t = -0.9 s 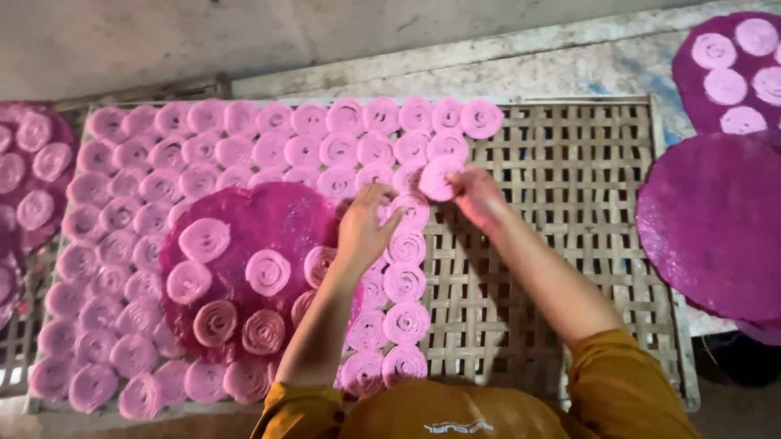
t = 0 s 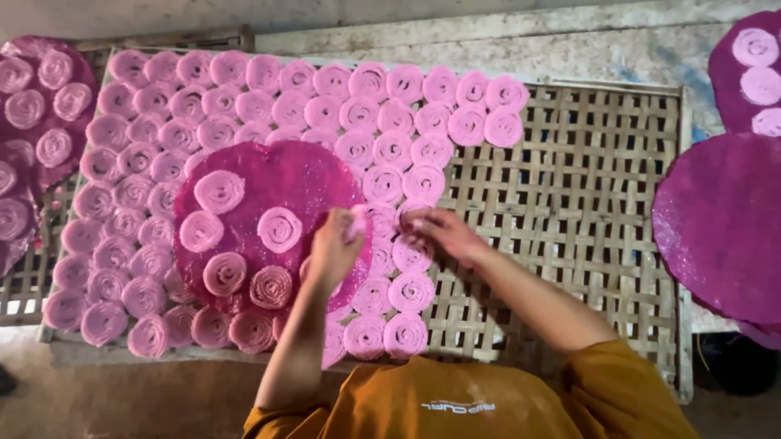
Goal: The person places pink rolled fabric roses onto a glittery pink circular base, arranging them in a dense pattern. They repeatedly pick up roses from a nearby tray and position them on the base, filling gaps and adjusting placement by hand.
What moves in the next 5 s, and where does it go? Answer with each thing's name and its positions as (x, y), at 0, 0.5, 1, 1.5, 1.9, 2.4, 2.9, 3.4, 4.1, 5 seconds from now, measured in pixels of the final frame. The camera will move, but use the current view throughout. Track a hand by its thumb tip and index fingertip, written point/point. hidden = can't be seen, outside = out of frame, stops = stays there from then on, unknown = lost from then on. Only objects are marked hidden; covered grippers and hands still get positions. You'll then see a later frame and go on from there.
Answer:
pink rolled rose: (356, 224) (460, 164) (463, 160) (474, 158) stops
pink rolled rose: (279, 229) (279, 229) (289, 227) (408, 216) (499, 172) (498, 159) (497, 157) (495, 160) (506, 162) (506, 162)
pink rolled rose: (310, 271) (310, 271) (310, 271) (310, 271) (310, 271) (310, 271) (310, 271) (310, 271) (335, 271) (474, 197)
left hand: (360, 234)/(353, 220) (402, 226)/(401, 207) (283, 232)/(256, 218) (403, 221)/(402, 207) (466, 156)/(475, 163) (490, 161)/(483, 148) (487, 154)/(484, 134) (465, 182)/(472, 163) (328, 274)/(317, 256) (455, 198)/(457, 189)
right hand: (415, 223)/(404, 221) (467, 160)/(461, 147) (466, 157)/(473, 135) (426, 201)/(407, 202) (518, 156)/(502, 153) (506, 155)/(507, 148) (511, 152)/(521, 138) (509, 155)/(517, 150) (383, 277)/(378, 270) (477, 195)/(484, 177)

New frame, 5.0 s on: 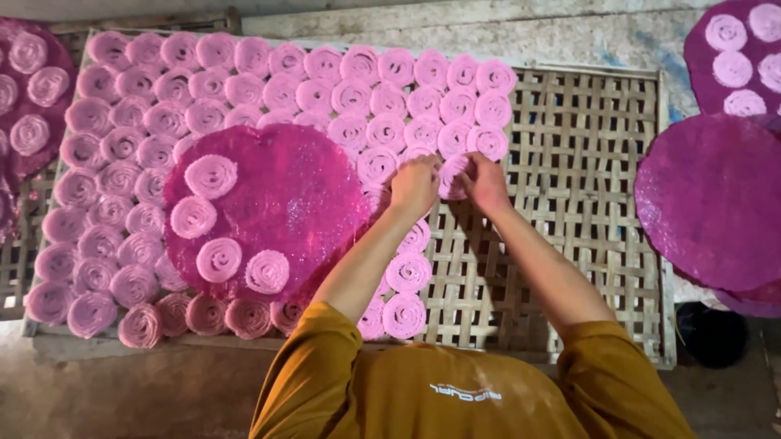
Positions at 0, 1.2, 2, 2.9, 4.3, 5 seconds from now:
glittery magenta round sheet: (265, 212) (265, 212) (265, 212) (265, 212) (311, 200) (299, 193)
pink rolled rose: (211, 176) (211, 176) (222, 174) (482, 171) (504, 163) (504, 163)
pink rolled rose: (193, 216) (193, 216) (193, 216) (193, 216) (233, 192) (316, 175)
pink rolled rose: (220, 260) (220, 260) (220, 260) (220, 260) (220, 260) (312, 183)
left hand: (434, 178)/(436, 169) (332, 240)/(326, 227) (220, 181)/(201, 175) (468, 167)/(467, 159) (229, 215)/(214, 209) (226, 207)/(218, 198)
right hand: (457, 175)/(463, 157) (499, 139)/(515, 133) (493, 135)/(505, 119) (489, 172)/(486, 162) (321, 217)/(316, 208) (322, 177)/(320, 169)

